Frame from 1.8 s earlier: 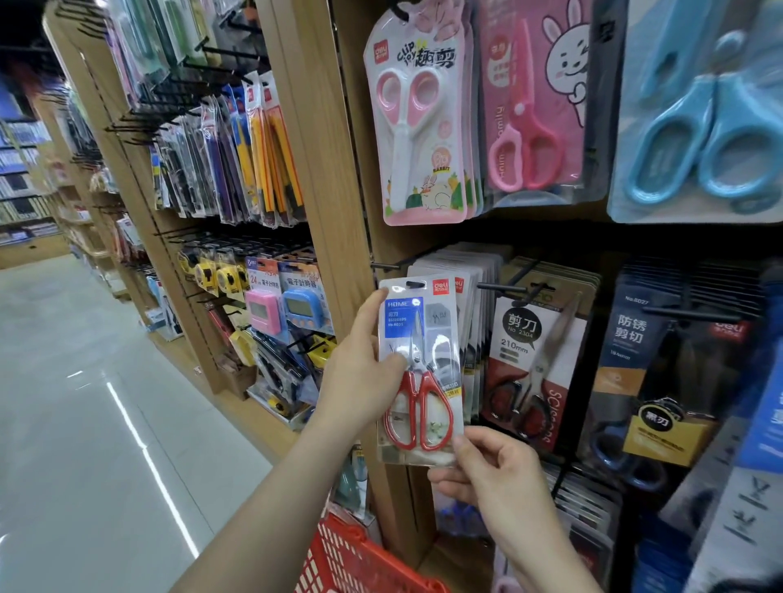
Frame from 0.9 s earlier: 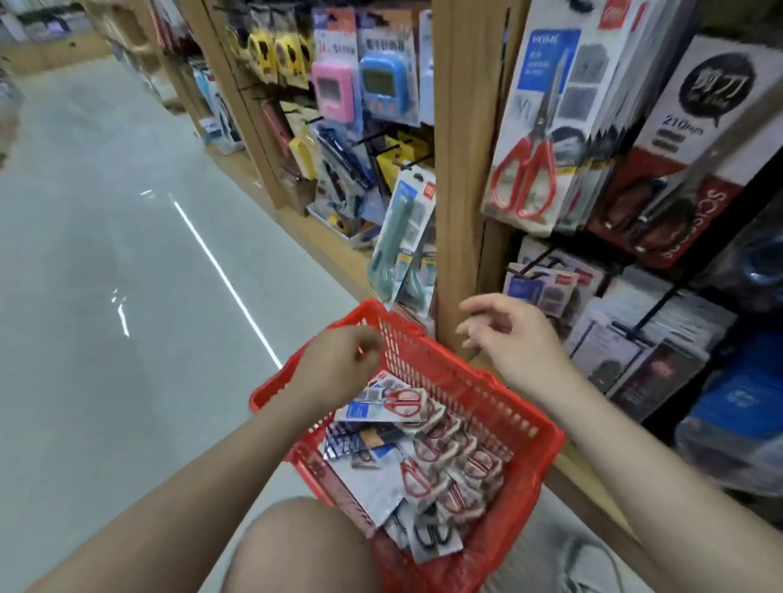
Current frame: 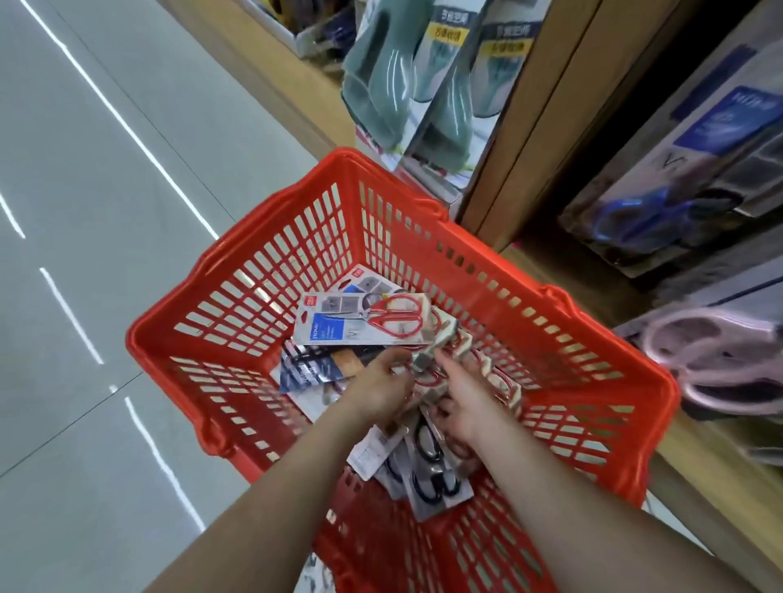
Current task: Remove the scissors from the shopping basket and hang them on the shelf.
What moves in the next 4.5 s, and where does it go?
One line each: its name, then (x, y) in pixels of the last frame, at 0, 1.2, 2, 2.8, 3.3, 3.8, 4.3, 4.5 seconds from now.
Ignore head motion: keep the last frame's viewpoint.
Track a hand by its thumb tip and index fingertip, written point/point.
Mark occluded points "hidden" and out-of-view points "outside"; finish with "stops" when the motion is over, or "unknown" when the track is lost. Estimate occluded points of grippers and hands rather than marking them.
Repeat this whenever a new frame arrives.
left hand: (407, 372)/(413, 356) (496, 534)/(518, 488) unknown
right hand: (431, 347)/(437, 354) (644, 538)/(659, 423) unknown

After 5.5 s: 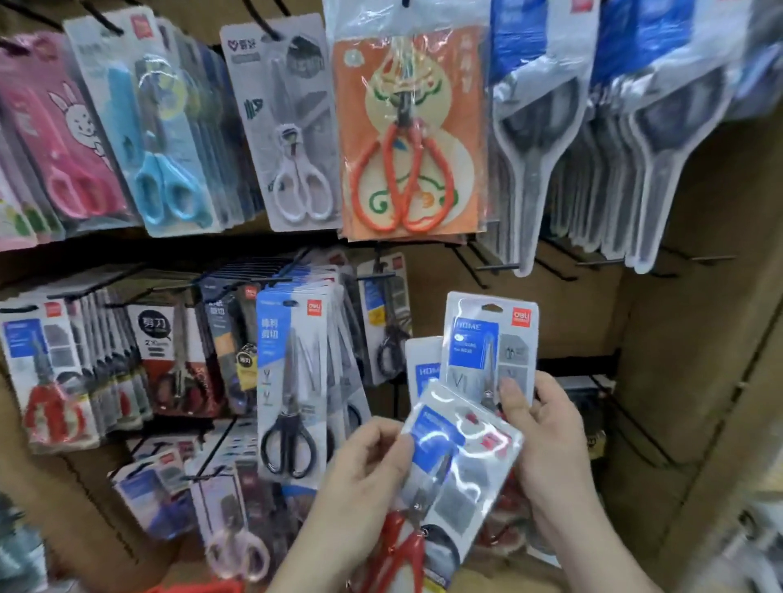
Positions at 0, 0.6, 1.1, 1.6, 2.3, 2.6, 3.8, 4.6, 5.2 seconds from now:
red-handled scissors pack: (489, 373) (493, 380) (493, 371) (462, 272) (462, 272) (462, 272) hidden hidden hidden
red-handled scissors pack: (423, 369) (397, 381) (401, 386) (413, 380) (488, 367) (492, 365) hidden hidden hidden
red-handled scissors pack: (428, 495) (401, 500) (398, 502) (413, 495) (446, 497) (461, 493) (502, 369) (495, 372) (473, 335)
left hand: (414, 435)/(416, 452) (372, 460)/(373, 454) (367, 464)/(367, 461) (384, 454)/(383, 450) (408, 443)/(408, 438) (426, 448)/(426, 442) (473, 446)/(462, 404) (442, 424)/(465, 451) (416, 414)/(431, 407)
right hand: (501, 373)/(488, 371) (512, 351)/(499, 352) (506, 342)/(495, 351) (497, 341)/(498, 335) (509, 337)/(492, 337) (512, 327)/(501, 335) (525, 306)/(501, 313) (516, 315)/(500, 330) (492, 326)/(487, 334)

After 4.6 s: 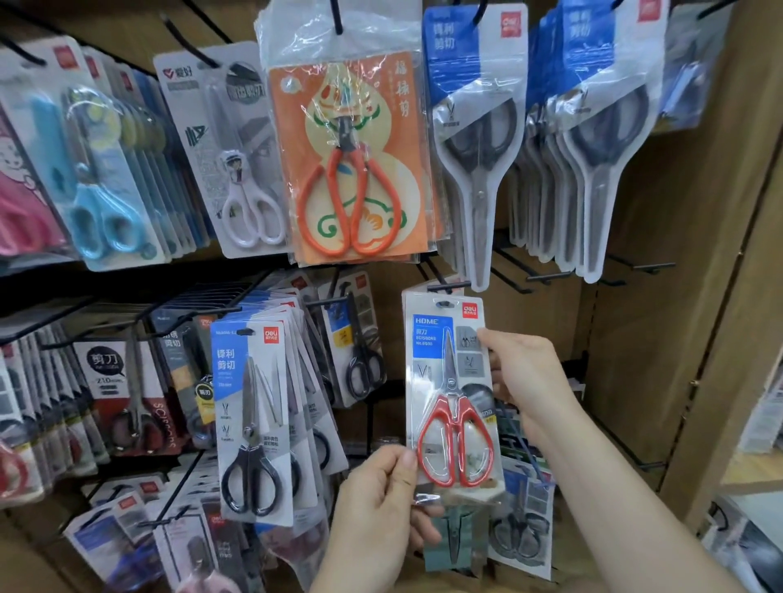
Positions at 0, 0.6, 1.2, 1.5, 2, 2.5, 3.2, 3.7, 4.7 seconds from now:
red-handled scissors pack: (450, 394) (434, 350) (423, 326) stops
left hand: (407, 447)/(431, 474) (383, 437)/(399, 428) outside outside outside outside outside outside outside
right hand: (476, 330)/(461, 346) (456, 340)/(452, 349) (308, 469)/(292, 486) outside outside outside outside outside outside

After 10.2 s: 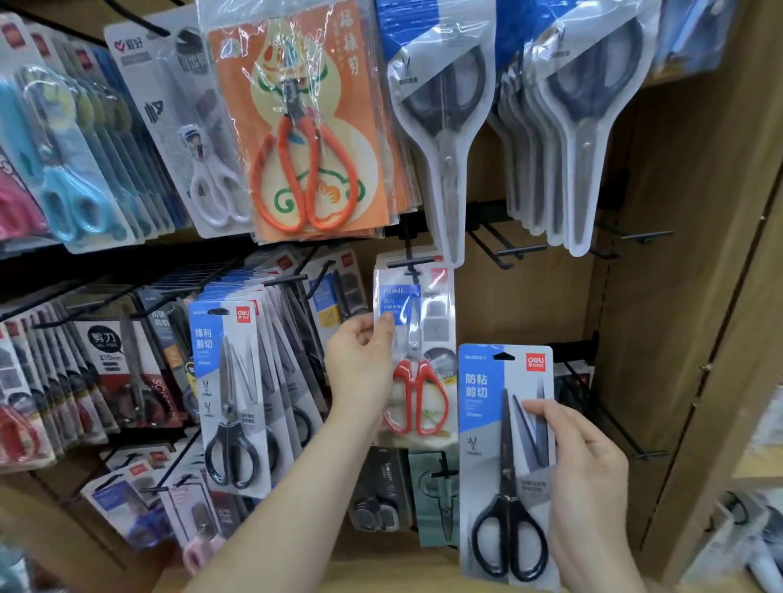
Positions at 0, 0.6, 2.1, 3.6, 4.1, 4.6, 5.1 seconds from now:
red-handled scissors pack: (415, 348) (407, 297) hidden hidden hidden hidden hidden
black-handled scissors pack: (507, 462) (446, 436) (401, 320) hidden hidden hidden hidden
left hand: (386, 310)/(392, 318) (434, 461)/(429, 431) (407, 373)/(390, 326) outside outside outside outside
right hand: (544, 401)/(520, 406) (506, 399)/(483, 375) (436, 377)/(464, 352) outside outside outside outside

